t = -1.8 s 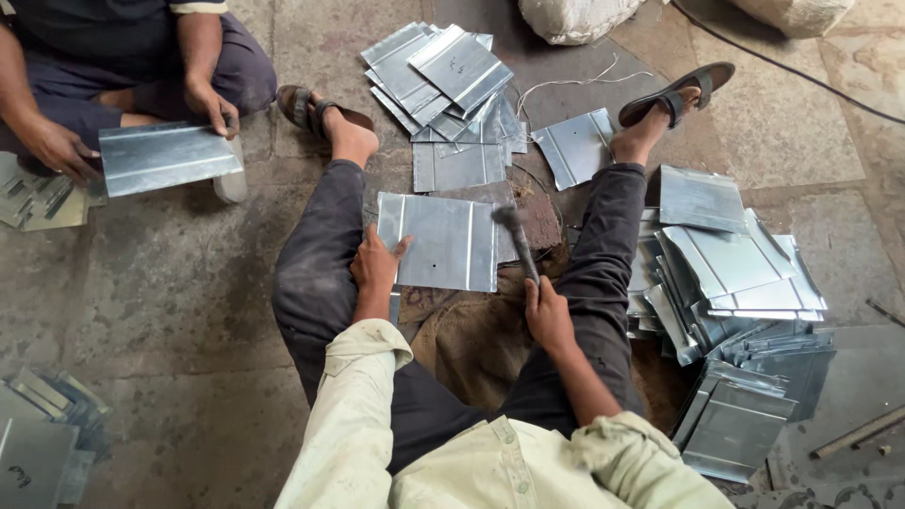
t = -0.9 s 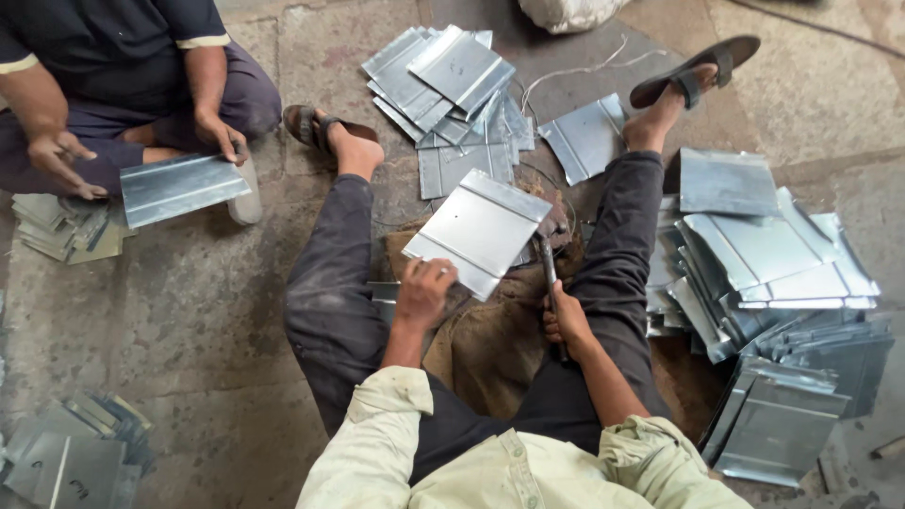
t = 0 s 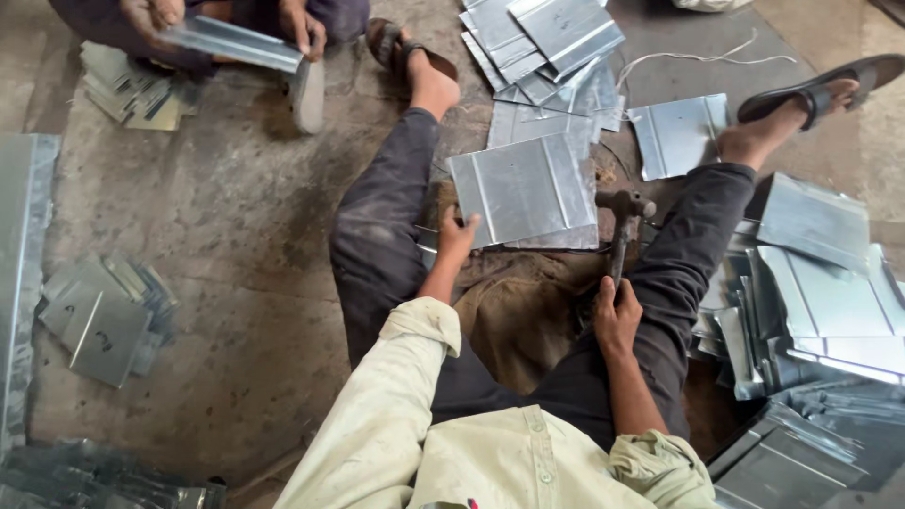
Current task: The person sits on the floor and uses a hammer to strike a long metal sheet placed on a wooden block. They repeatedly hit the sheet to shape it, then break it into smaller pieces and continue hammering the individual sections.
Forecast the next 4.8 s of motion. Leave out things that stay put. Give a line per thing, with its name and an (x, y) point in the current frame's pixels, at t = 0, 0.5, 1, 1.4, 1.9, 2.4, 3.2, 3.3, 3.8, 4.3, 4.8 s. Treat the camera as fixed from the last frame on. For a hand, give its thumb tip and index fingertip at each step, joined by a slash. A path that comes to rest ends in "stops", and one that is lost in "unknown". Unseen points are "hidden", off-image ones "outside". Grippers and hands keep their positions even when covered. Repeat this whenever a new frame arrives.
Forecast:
ball-peen hammer: (619, 252) (598, 258) (588, 259) (656, 196) (623, 189) (607, 212) (599, 246) (588, 240) (607, 253) (591, 269) (606, 257)
left hand: (473, 215)/(458, 203) (469, 213)/(460, 185) (552, 193)/(550, 160) (549, 196)/(549, 165) (547, 190)/(545, 159) (543, 224)/(546, 159) (539, 230)/(547, 162) (539, 227)/(547, 157) (542, 230)/(546, 163) (551, 231)/(551, 163) (542, 212)/(522, 158)
right hand: (606, 279)/(603, 292) (589, 283)/(596, 284) (582, 287)/(588, 279) (636, 230)/(626, 221) (613, 221)/(614, 212) (606, 236)/(613, 229) (601, 262)/(609, 251) (599, 261)/(608, 250) (598, 279)/(604, 266) (599, 287)/(608, 276) (608, 276)/(599, 270)

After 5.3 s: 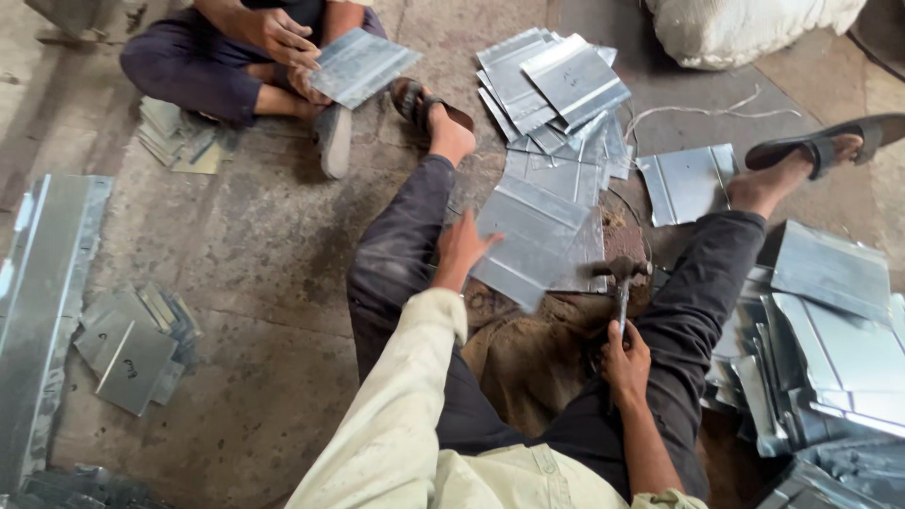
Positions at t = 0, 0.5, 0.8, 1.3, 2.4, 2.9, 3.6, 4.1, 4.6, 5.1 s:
ball-peen hammer: (622, 308) (610, 305) (613, 309) (626, 320) (628, 319) (614, 312) (592, 306) (609, 308) (608, 300) (624, 288)
ribbed metal sheet with small hole: (525, 242) (520, 233) (573, 223) (558, 253) (549, 240) (532, 244) (504, 245) (512, 248) (499, 226) (498, 220)
left hand: (502, 242)/(467, 216) (496, 241)/(491, 234) (516, 237)/(524, 231) (527, 289)/(524, 283) (510, 244)/(483, 237) (499, 229)/(476, 219) (483, 277)/(464, 275) (478, 239)/(446, 203) (471, 221)/(448, 217) (474, 215)/(445, 207)
right hand: (613, 326)/(612, 321) (606, 320)/(605, 316) (627, 319)/(607, 333) (651, 325)/(615, 322) (627, 321)/(615, 324) (598, 329)/(620, 318) (583, 330)/(598, 315) (597, 327)/(614, 317) (605, 321)/(595, 341) (630, 324)/(613, 324)

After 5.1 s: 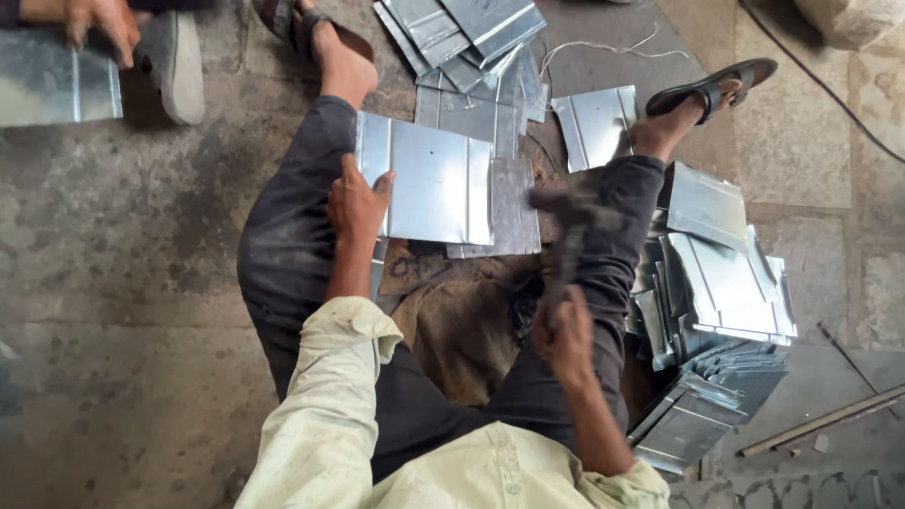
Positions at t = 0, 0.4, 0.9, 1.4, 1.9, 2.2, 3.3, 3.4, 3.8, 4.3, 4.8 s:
ball-peen hammer: (566, 262) (646, 351) (821, 348) (631, 235) (560, 231) (819, 372) (658, 219) (814, 281) (560, 228) (549, 232) (541, 208)
ribbed metal sheet with small hole: (423, 180) (421, 183) (422, 185) (427, 194) (434, 197) (432, 200) (435, 208) (436, 201) (437, 211) (437, 208) (437, 204)
left hand: (394, 174)/(356, 164) (392, 179)/(353, 174) (393, 180)/(342, 161) (398, 183)/(348, 162) (402, 189)/(353, 166) stops
right hand: (572, 302)/(553, 300) (590, 329)/(576, 313) (747, 345)/(702, 299) (627, 294)/(599, 289) (564, 270)/(556, 290) (711, 334)/(680, 291) (639, 271)/(615, 268) (711, 302)/(680, 275) (563, 254)/(551, 271) (563, 259)/(558, 269) (557, 232)/(552, 242)

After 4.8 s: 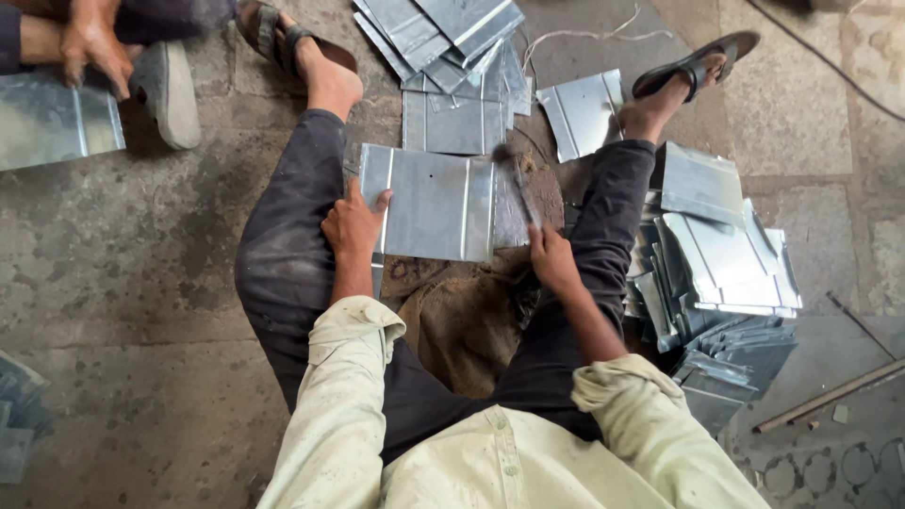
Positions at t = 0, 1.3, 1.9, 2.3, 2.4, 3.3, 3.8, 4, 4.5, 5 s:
ball-peen hammer: (525, 198) (566, 205) (605, 239) (561, 237) (595, 230) (519, 264) (519, 259) (561, 249) (540, 258) (542, 256)
right hand: (542, 219)/(538, 230) (569, 252)/(562, 263) (573, 273)/(561, 279) (569, 273)/(562, 290) (590, 279)/(576, 293) (531, 285)/(531, 294) (528, 288)/(525, 303) (562, 293)/(549, 308) (549, 292)/(542, 304) (549, 287)/(539, 303)

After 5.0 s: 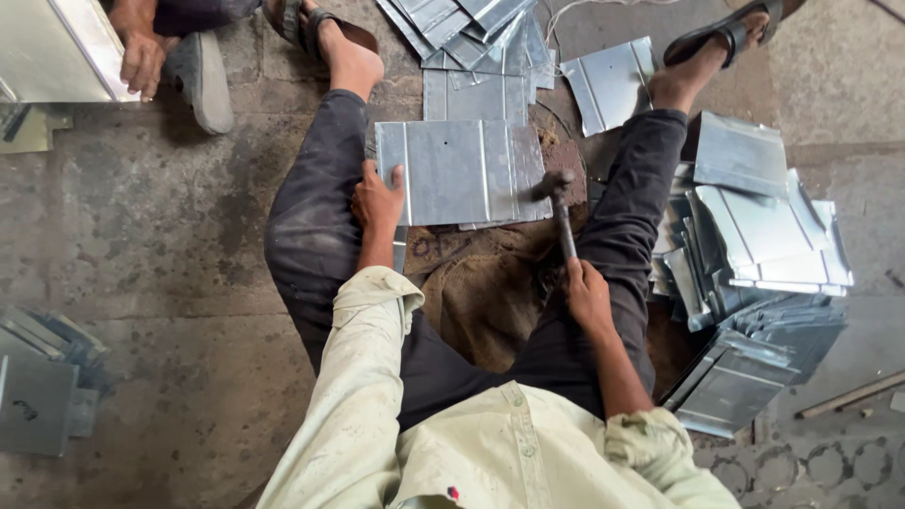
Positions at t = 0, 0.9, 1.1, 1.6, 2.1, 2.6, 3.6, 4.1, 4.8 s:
ball-peen hammer: (564, 230) (587, 242) (586, 242) (573, 233) (567, 220) (537, 232) (551, 214) (545, 209) (549, 183)
ribbed metal sheet with small hole: (444, 173) (484, 200) (480, 202) (456, 188) (444, 178) (436, 176) (442, 172) (442, 181) (443, 183)
left hand: (398, 171)/(376, 169) (457, 241)/(450, 217) (443, 234)/(417, 211) (491, 181)/(461, 154) (488, 194)/(476, 161) (483, 179)/(475, 144) (488, 180)/(480, 144) stops
right hand: (571, 261)/(563, 278) (588, 255)/(573, 273) (583, 256)/(572, 274) (560, 261)/(562, 272) (555, 258)/(560, 253) (532, 251)/(536, 259) (553, 233)/(546, 251) (556, 224)/(550, 238) (551, 204)/(547, 223)

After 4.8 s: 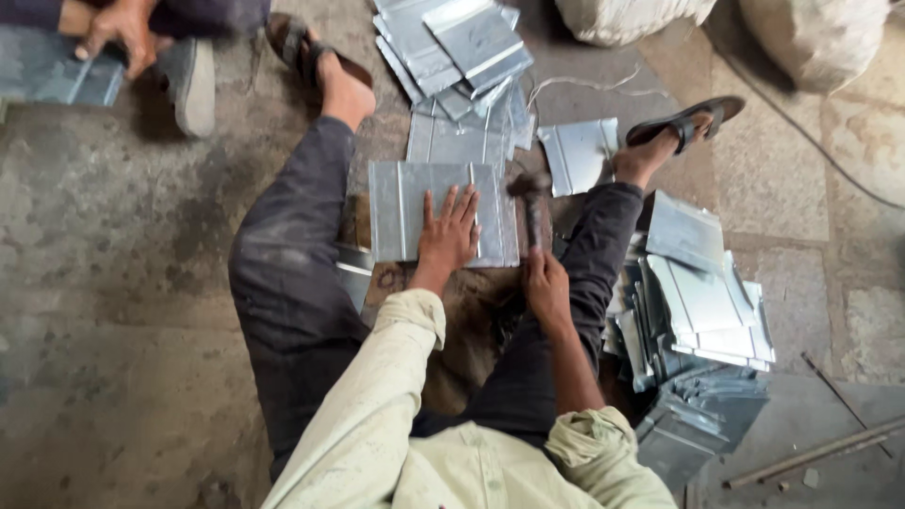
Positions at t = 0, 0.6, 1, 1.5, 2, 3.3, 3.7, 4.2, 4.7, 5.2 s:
ball-peen hammer: (534, 229) (529, 228) (539, 220) (514, 251) (549, 283) (542, 281) (499, 261) (505, 264) (482, 266) (487, 265)
ribbed metal sheet with small hole: (434, 212) (434, 211) (434, 218) (430, 220) (427, 221) (441, 173) (438, 179) stops
left hand: (476, 222)/(475, 186) (476, 231)/(477, 195) (475, 238)/(476, 203) (473, 237)/(472, 202) (375, 227)/(366, 226) (417, 218)/(405, 211) stops
right hand: (534, 249)/(527, 266) (534, 246)/(531, 259) (533, 242)/(525, 256) (524, 267)/(521, 278) (549, 285)/(536, 304) (543, 296)/(529, 314) (513, 274)/(512, 289) (499, 280)/(499, 294) (483, 286)/(487, 300) (493, 288)/(491, 307)

